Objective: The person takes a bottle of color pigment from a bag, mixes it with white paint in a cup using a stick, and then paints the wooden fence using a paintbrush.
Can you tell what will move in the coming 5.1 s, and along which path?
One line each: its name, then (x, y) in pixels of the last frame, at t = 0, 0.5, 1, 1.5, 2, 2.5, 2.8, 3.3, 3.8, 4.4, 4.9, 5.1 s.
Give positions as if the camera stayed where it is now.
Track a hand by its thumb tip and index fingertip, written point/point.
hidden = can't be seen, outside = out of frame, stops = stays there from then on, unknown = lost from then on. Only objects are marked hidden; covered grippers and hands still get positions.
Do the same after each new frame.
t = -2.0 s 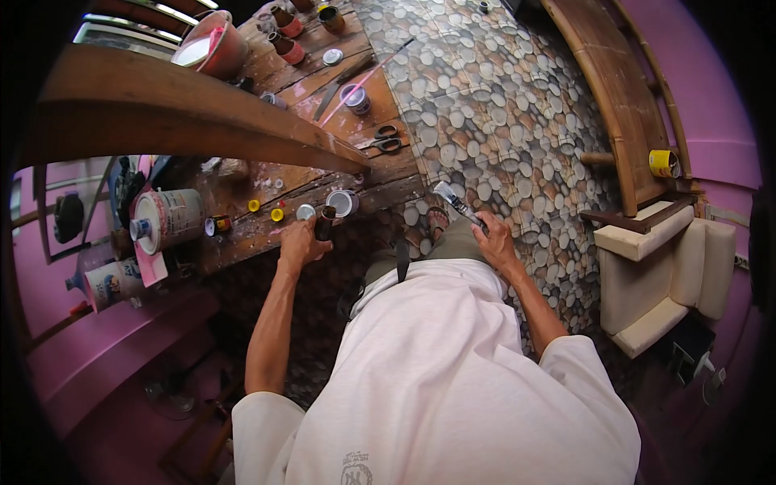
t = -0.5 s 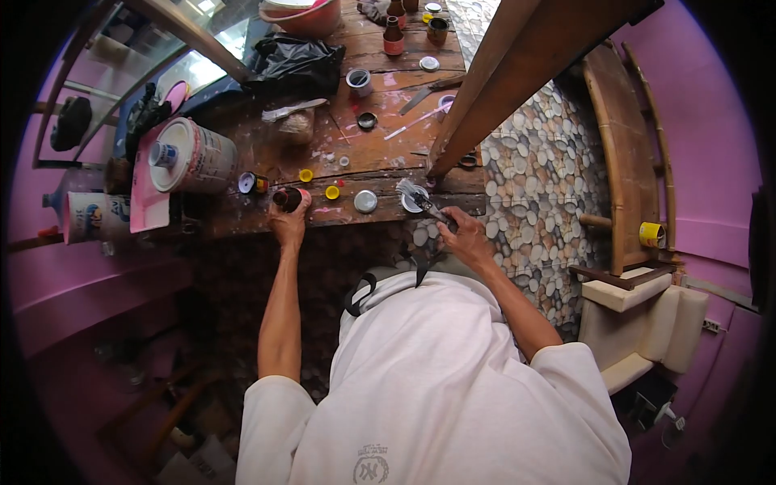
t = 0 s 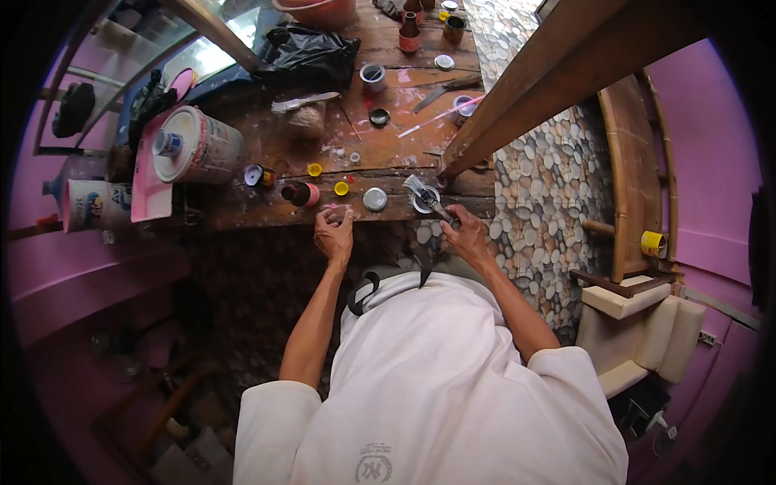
brown glass bottle with red label: (301, 194) (301, 194) (301, 194) (301, 194) (293, 201) hidden hidden hidden (285, 172) (251, 138) stops
yellow bottle cap: (341, 188) (339, 189) (358, 222) (297, 201) hidden hidden hidden hidden (274, 165) (242, 133) stops
left hand: (352, 211)/(329, 211) (349, 184)/(329, 186) (348, 225)/(354, 215) (311, 221)/(288, 212) (304, 206)/(291, 193) (302, 208)/(290, 196) (301, 209)/(289, 200) (299, 203)/(288, 195) (295, 171)/(277, 164) (264, 135)/(246, 139) (414, 227)/(409, 226) (446, 224)/(445, 223)
right hand: (441, 225)/(448, 211) (440, 236)/(447, 216) (358, 230)/(355, 209) (299, 208)/(292, 188) (286, 202)/(282, 193) (279, 195)/(289, 191) (283, 191)/(293, 190) (276, 198)/(288, 185) (388, 268)/(398, 258) (487, 273)/(492, 279) (508, 116)/(498, 126) (491, 93)/(481, 105)

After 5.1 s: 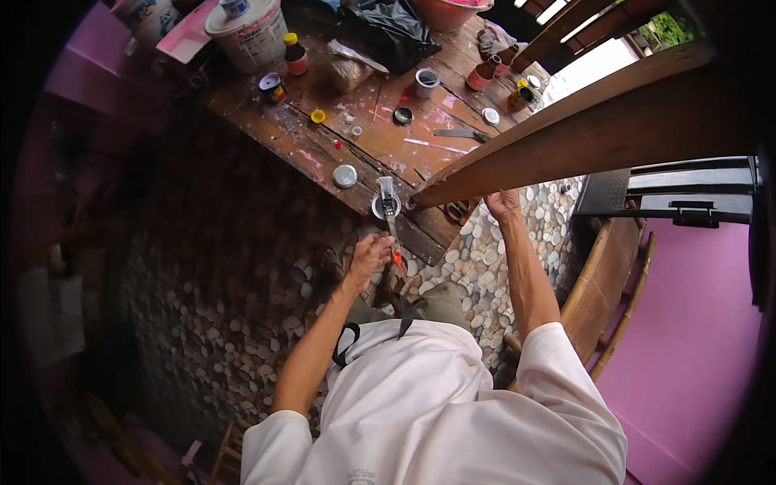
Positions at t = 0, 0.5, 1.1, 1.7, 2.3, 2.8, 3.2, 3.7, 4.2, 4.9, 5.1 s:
flat paintbrush with orange-tipped handle: (390, 218) (389, 220) (343, 213) (350, 196) (352, 191) (325, 197) (315, 202) stops
small can of pale paint: (386, 207) (386, 207) (386, 207) (384, 207) (380, 217) (355, 226) (344, 231) stops
long pink stick with dark end: (446, 148) (444, 152) (539, 225) (502, 258) (471, 263) (439, 294) (418, 305) (411, 311) (411, 307) (420, 301) (421, 299)
left hand: (389, 239)/(389, 239) (394, 236)/(393, 233) (347, 232)/(339, 223) (395, 225)/(365, 202) (386, 229)/(370, 204) (360, 241)/(342, 211) (350, 248)/(332, 216) (347, 253)/(328, 221) stops
right hand: (509, 165)/(493, 169) (503, 159)/(497, 159) (563, 237)/(560, 234) (494, 250)/(491, 245) (440, 251)/(441, 241) (402, 275)/(404, 266) (384, 277)/(386, 268) (378, 277)/(383, 272) (376, 283)/(380, 274) (382, 279)/(385, 271) (386, 278)/(389, 272)

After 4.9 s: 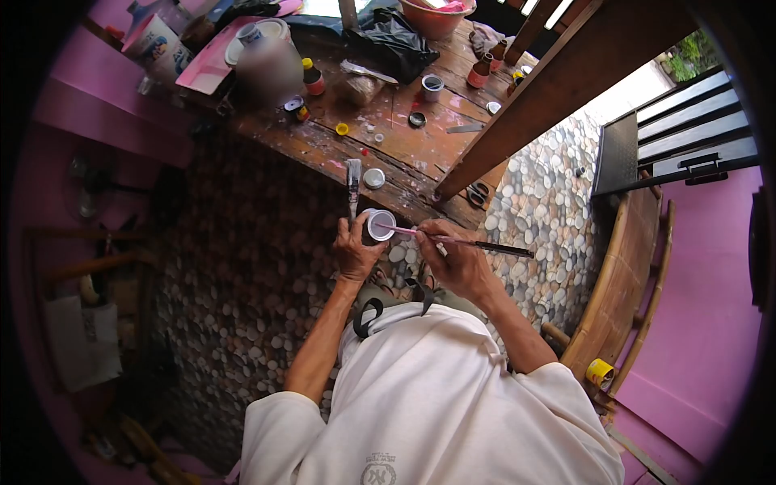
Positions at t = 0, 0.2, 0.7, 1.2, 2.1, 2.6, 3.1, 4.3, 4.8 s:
right hand: (421, 241)/(422, 234) (424, 241)/(426, 235) (423, 240)/(425, 234) (428, 239)/(430, 233) (430, 237)/(435, 231) (429, 245)/(433, 238) (431, 239)/(435, 233) (435, 238)/(438, 238) (428, 237)/(431, 233)

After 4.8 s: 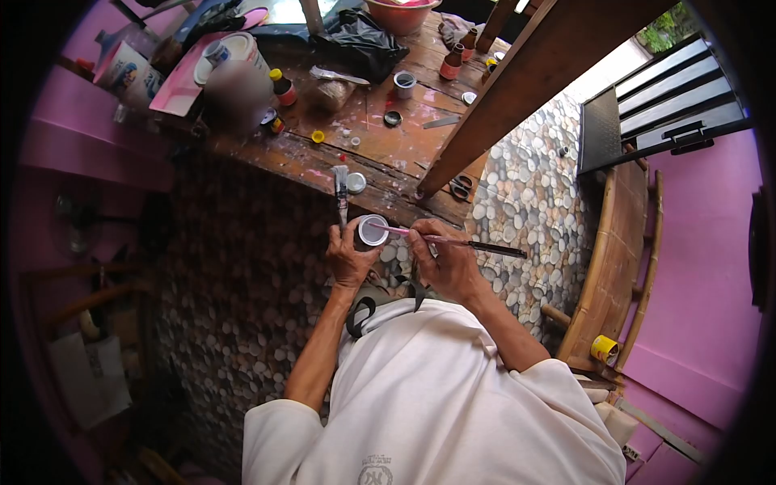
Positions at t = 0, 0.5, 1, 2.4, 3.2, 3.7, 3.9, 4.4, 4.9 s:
flat paintbrush with orange-tipped handle: (342, 207) (341, 208) (342, 207) (342, 209) (341, 209) (338, 207) (337, 206) (339, 211) (369, 237)
small can of pale paint: (372, 232) (371, 231) (371, 230) (373, 233) (372, 233) (370, 230) (370, 229) (372, 233) (405, 259)
long pink stick with dark end: (449, 241) (450, 235) (447, 235) (454, 245) (460, 247) (482, 241) (484, 242) (483, 250) (520, 292)
left hand: (382, 244)/(359, 219) (380, 243)/(358, 220) (379, 244)/(359, 220) (381, 246)/(359, 222) (381, 245)/(358, 223) (383, 239)/(357, 220) (383, 240)/(359, 220) (382, 246)/(360, 225) (418, 270)/(395, 251)
right hand: (411, 240)/(414, 235) (414, 241)/(416, 240) (410, 236)/(411, 233) (417, 242)/(417, 239) (425, 245)/(428, 242) (460, 235)/(457, 235) (464, 236)/(460, 237) (469, 247)/(466, 244) (512, 293)/(508, 288)

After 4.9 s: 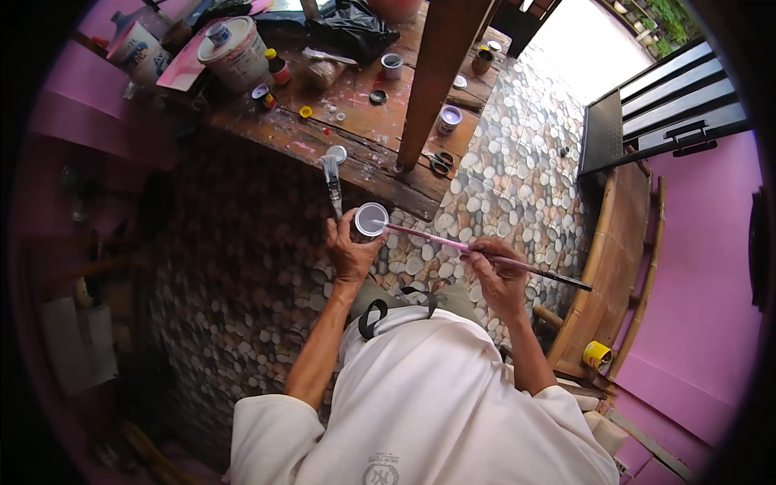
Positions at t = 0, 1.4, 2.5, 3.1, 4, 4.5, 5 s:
flat paintbrush with orange-tipped handle: (335, 196) (508, 127) (496, 73) (485, 59) (513, 46) (581, 56) (614, 51)
small can of pale paint: (370, 221) (534, 156) (522, 88) (515, 77) (541, 69) (597, 82) (626, 76)
long pink stick with dark end: (483, 253) (606, 167) (502, 61) (493, 60) (502, 62) stops
left hand: (383, 234)/(359, 211) (541, 167)/(528, 143) (531, 90)/(514, 83) (527, 80)/(505, 73) (550, 78)/(532, 60) (601, 92)/(593, 72) (628, 84)/(623, 67)
right hand: (473, 254)/(470, 249) (618, 167)/(612, 169) (510, 61)/(507, 64) (504, 65)/(500, 69) (530, 54)/(516, 58) (586, 66)/(584, 69) (615, 54)/(611, 55)

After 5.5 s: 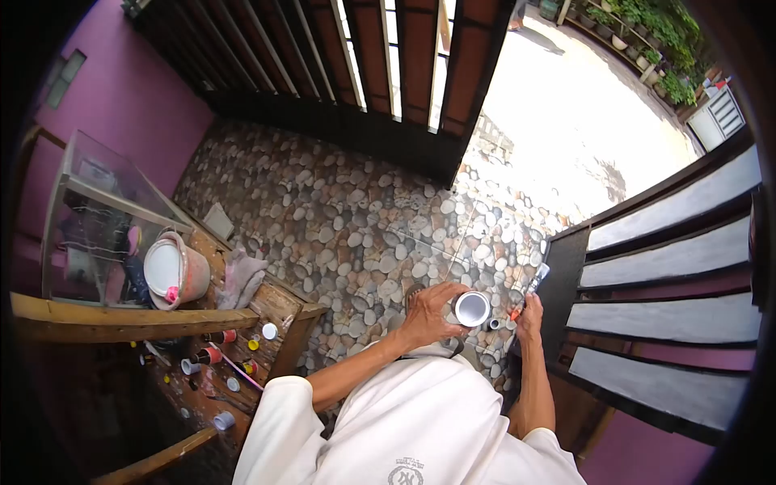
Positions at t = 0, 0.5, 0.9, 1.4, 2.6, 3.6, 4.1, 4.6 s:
flat paintbrush with orange-tipped handle: (530, 292) (563, 235) (561, 146) (549, 123) (513, 88) (502, 50) (514, 17) (527, 17)
small can of pale paint: (472, 309) (488, 172) (509, 132) (529, 108) (554, 106) (537, 66) (538, 49) (527, 43)
left hand: (466, 328)/(467, 292) (495, 188)/(476, 161) (520, 139)/(496, 127) (540, 112)/(517, 104) (554, 100)/(552, 109) (532, 61)/(537, 70) (535, 46)/(541, 52) (524, 40)/(530, 45)
right hand: (528, 294)/(523, 295) (558, 234)/(553, 243) (555, 149)/(563, 154) (549, 130)/(555, 129) (516, 89)/(515, 90) (504, 48)/(500, 52) (512, 13)/(508, 14) (529, 18)/(524, 17)

